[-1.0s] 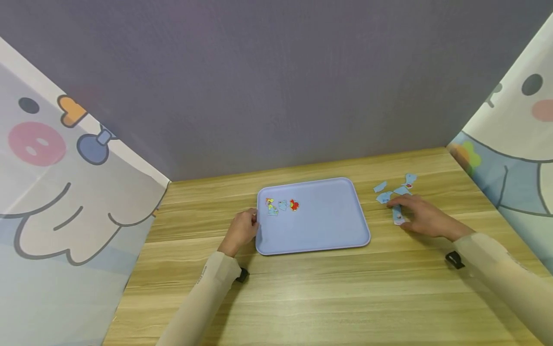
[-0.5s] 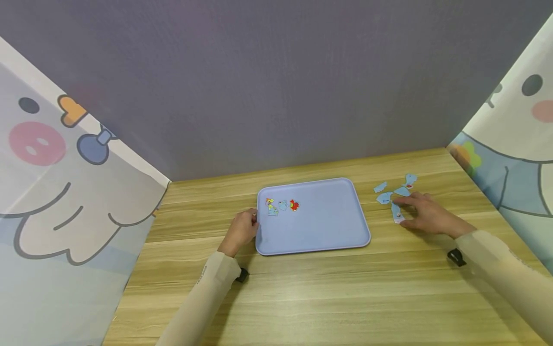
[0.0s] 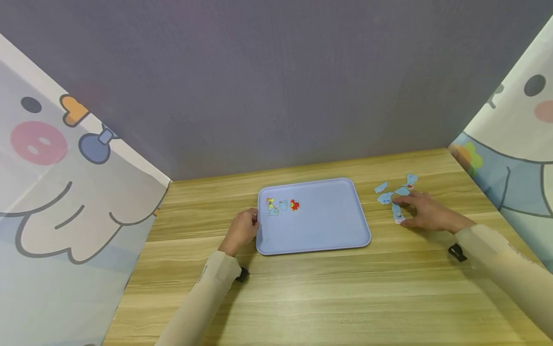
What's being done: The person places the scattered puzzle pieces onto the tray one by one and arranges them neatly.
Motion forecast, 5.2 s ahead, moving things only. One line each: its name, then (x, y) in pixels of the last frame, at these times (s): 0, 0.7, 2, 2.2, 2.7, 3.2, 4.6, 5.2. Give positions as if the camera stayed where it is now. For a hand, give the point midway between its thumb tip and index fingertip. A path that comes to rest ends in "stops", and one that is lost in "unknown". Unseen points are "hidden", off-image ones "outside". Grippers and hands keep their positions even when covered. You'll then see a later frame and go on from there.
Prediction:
blue puzzle piece with white end: (397, 213) (396, 212) (355, 192) (346, 193) (322, 202) (311, 205) stops
right hand: (403, 215) (401, 214) (359, 193) (349, 195) (323, 204) (312, 208) (308, 207) (314, 198)

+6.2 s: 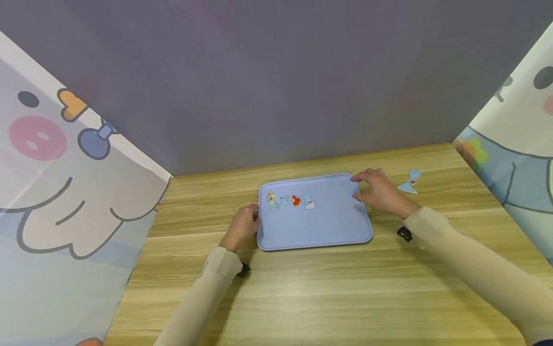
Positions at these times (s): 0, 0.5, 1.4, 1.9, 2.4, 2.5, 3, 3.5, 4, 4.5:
wide blue puzzle piece with dark mark: (387, 193) (387, 193) (386, 194) (385, 195) (383, 196) (382, 195) (369, 190) (355, 193) (332, 199) (324, 200)
right hand: (356, 190) (388, 189) (390, 196) (391, 197) (389, 197) (389, 197) (375, 193) (359, 195) (335, 203) (327, 203)

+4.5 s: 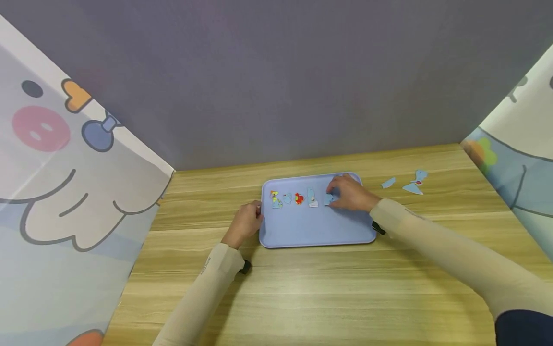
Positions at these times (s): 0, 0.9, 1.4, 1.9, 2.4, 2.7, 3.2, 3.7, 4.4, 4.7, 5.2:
narrow blue puzzle piece: (389, 183) (389, 183) (389, 183) (389, 183) (388, 183) (389, 182) (388, 183) (387, 185) (386, 185) (383, 179) (369, 179)
right hand: (331, 202) (331, 196) (356, 184) (384, 180) (389, 183) (390, 183) (389, 184) (390, 185) (387, 184) (383, 180) (372, 181)

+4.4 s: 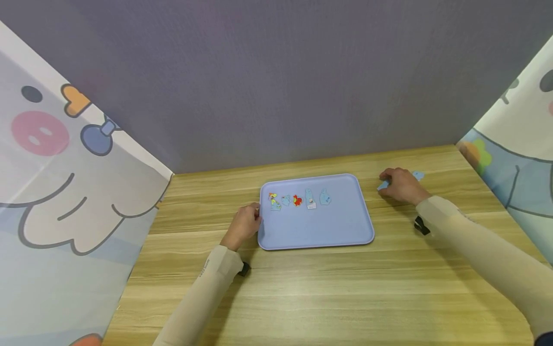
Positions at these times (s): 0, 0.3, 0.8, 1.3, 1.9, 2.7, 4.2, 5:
narrow blue puzzle piece: (383, 185) (379, 180) (366, 180) (358, 184) (343, 195) (337, 197) stops
right hand: (384, 185) (380, 181) (369, 182) (361, 186) (345, 198) (339, 197) (398, 198) (423, 206)

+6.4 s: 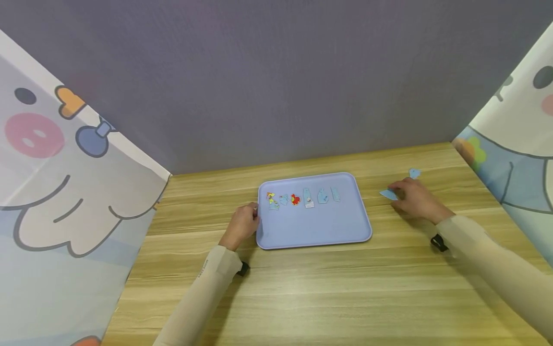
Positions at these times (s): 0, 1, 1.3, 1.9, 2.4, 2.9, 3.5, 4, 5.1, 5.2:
triangular blue puzzle piece: (389, 194) (388, 193) (386, 191) (377, 184) (361, 184) (350, 185) (345, 189) (344, 190) (308, 207) (305, 208)
right hand: (396, 197) (393, 195) (392, 193) (383, 187) (366, 187) (355, 187) (349, 190) (350, 193) (309, 210) (307, 211)

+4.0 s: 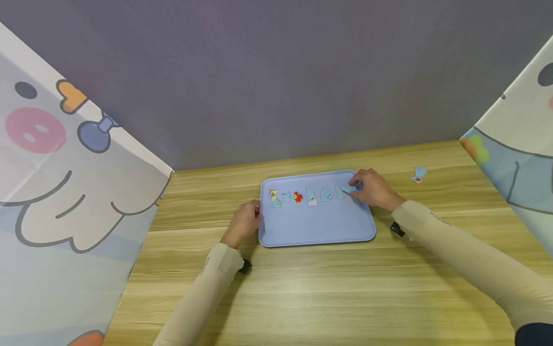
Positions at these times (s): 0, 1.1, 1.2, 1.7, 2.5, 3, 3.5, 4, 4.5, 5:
triangular blue puzzle piece: (348, 188) (311, 205) (308, 206) (290, 217) (276, 225) stops
right hand: (354, 191) (312, 208) (310, 210) (291, 222) (275, 231) (275, 231) (281, 229) (296, 224) (320, 212) (344, 212)

